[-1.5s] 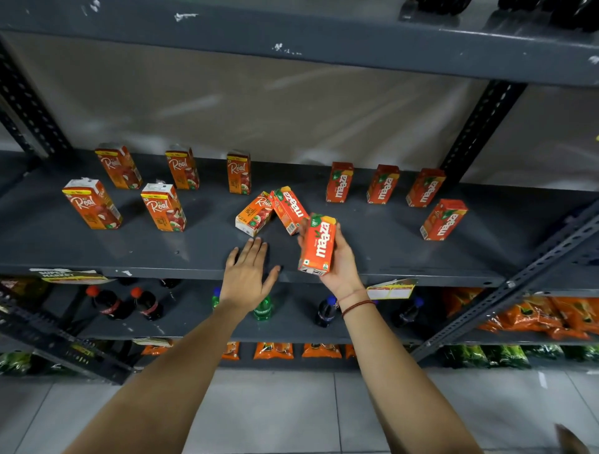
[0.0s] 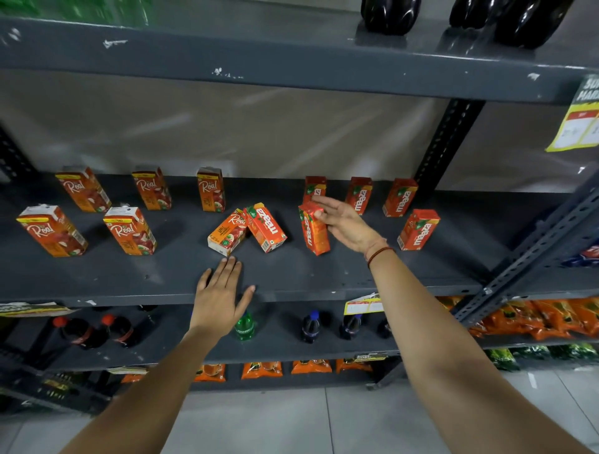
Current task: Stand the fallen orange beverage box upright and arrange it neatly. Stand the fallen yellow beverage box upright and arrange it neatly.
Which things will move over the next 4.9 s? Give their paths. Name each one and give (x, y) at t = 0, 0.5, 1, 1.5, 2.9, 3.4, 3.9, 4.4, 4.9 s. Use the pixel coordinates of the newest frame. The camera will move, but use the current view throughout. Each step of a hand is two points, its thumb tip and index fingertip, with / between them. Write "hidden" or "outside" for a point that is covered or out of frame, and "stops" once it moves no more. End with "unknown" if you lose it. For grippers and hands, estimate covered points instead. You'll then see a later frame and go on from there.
orange Maaza juice box: (265, 227) (265, 227) (265, 227) (265, 227) (262, 260) (357, 237) (370, 230) stops
left hand: (253, 281)/(237, 267) (252, 280)/(237, 270) (251, 285)/(237, 269) (251, 285)/(236, 266) (250, 287)/(236, 268) (270, 280)/(254, 266) (276, 280)/(259, 266) (267, 284)/(256, 270) (195, 276)/(177, 258)
right hand: (315, 216)/(311, 200) (312, 222)/(314, 213) (328, 221)/(322, 206) (271, 220)/(274, 201) (251, 291)/(268, 269) (340, 263)/(355, 242) (361, 252)/(370, 234) (345, 262)/(349, 259) (217, 233)/(231, 241)

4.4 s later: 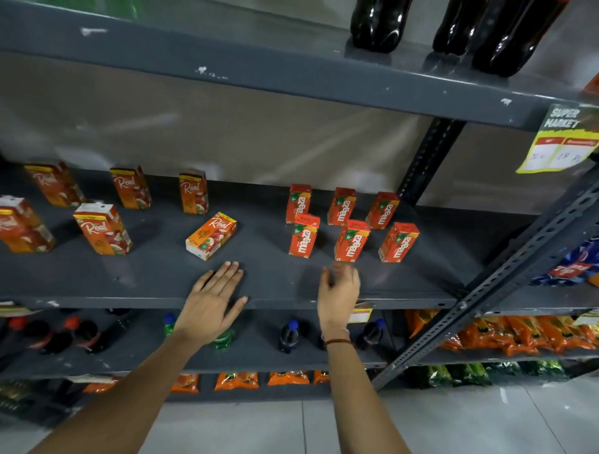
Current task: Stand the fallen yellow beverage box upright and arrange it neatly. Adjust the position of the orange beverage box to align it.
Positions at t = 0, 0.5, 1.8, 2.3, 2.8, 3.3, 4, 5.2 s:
yellow-orange Real juice box: (212, 235) (210, 234) (186, 238) (188, 232) (184, 232) stops
left hand: (245, 290)/(236, 275) (171, 279)/(153, 260) (167, 278)/(154, 267) (169, 282)/(159, 272) (166, 284)/(154, 268) (161, 275)/(158, 268) (315, 258)/(289, 248) (314, 260)/(290, 259)
right hand: (327, 271)/(330, 268) (198, 236)/(212, 245) (169, 264)/(199, 242) (177, 257)/(195, 236) (181, 258)/(195, 240) (195, 263)/(209, 241) (333, 255)/(355, 254) (333, 258)/(353, 253)

